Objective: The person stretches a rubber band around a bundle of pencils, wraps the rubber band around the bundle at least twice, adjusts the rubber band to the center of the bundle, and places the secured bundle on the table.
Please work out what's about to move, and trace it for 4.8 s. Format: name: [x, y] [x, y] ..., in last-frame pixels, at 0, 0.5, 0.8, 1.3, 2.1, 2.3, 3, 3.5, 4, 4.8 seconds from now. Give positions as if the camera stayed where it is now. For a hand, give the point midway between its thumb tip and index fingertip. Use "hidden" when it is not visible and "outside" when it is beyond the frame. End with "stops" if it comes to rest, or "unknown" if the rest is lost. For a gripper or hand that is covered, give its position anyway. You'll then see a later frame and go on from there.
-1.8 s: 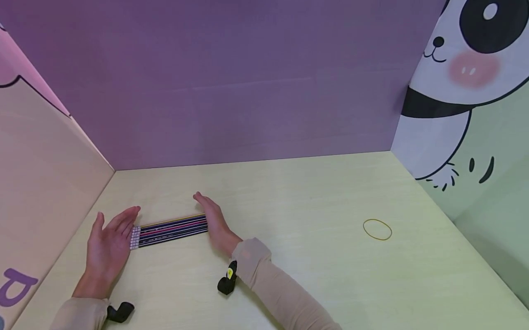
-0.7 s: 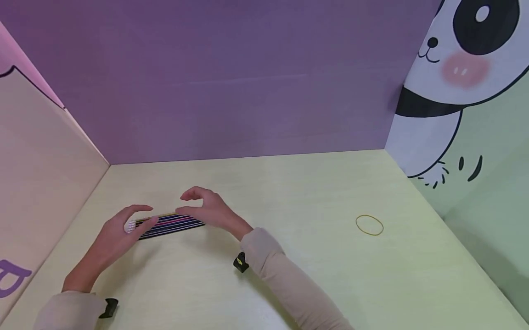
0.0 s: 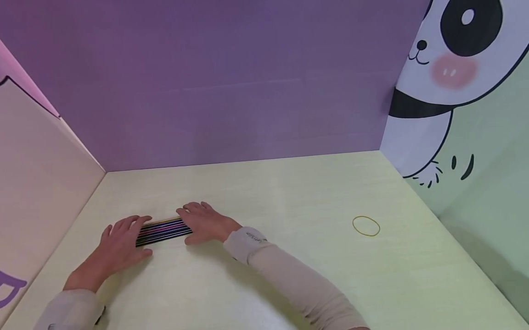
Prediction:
bundle of striped pencils: [163, 231] [161, 232] [162, 233] [167, 231] [220, 228] [239, 228] [268, 230] [269, 228] [268, 246] [264, 237]
left hand: [148, 233] [147, 234] [147, 237] [152, 234] [199, 231] [216, 231] [246, 233] [265, 241] [277, 258] [272, 252]
right hand: [177, 223] [180, 229] [183, 231] [184, 228] [239, 225] [256, 226] [282, 225] [265, 201] [254, 212] [257, 204]

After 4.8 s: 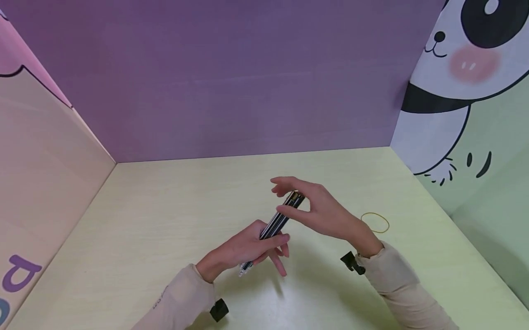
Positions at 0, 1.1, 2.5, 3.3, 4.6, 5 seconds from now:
bundle of striped pencils: [272, 231] [266, 228] [265, 229] [235, 244] [245, 254] [247, 256]
yellow rubber band: [375, 222] [375, 222] [375, 222] [375, 222] [368, 228] [354, 213]
left hand: [280, 246] [280, 236] [275, 234] [250, 243] [260, 255] [262, 257]
right hand: [266, 198] [264, 191] [292, 179] [355, 204] [356, 212] [349, 197]

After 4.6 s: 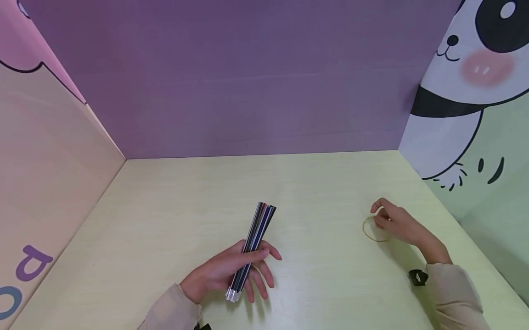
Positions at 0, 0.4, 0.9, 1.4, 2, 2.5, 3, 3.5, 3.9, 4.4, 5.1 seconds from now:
bundle of striped pencils: [251, 251] [254, 254] [254, 254] [256, 257] [260, 263] [250, 253] [234, 238] [243, 245] [249, 254] [255, 260] [255, 237]
yellow rubber band: [376, 229] [363, 213] [355, 220] [319, 224] [277, 231] [275, 228] [263, 208] [267, 222] [273, 229] [285, 235] [282, 226]
left hand: [266, 253] [268, 255] [269, 255] [271, 259] [268, 272] [262, 260] [247, 237] [256, 249] [258, 262] [263, 271] [261, 245]
right hand: [363, 214] [356, 198] [343, 223] [304, 229] [263, 231] [270, 234] [275, 214] [270, 234] [269, 244] [270, 237] [277, 224]

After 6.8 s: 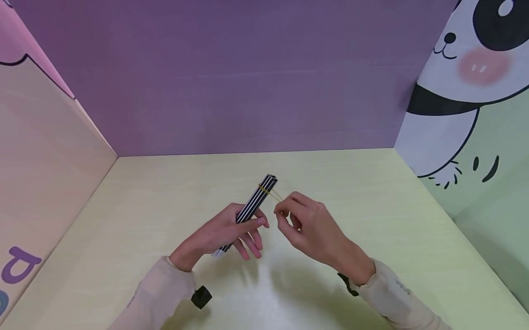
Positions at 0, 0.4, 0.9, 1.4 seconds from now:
right hand: [271, 215] [274, 206] [278, 203] unknown

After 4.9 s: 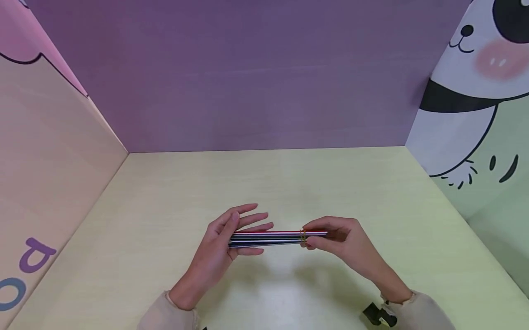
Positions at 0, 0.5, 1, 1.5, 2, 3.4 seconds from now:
bundle of striped pencils: [277, 238] [282, 247] [280, 244] [283, 242] [286, 248] [285, 247]
yellow rubber band: [303, 237] [299, 247] [298, 244] [296, 242] [296, 249] [289, 246]
left hand: [243, 210] [247, 213] [243, 212] [248, 216] [253, 220] [252, 221]
right hand: [298, 234] [288, 245] [294, 240] [288, 245] [280, 245] [282, 244]

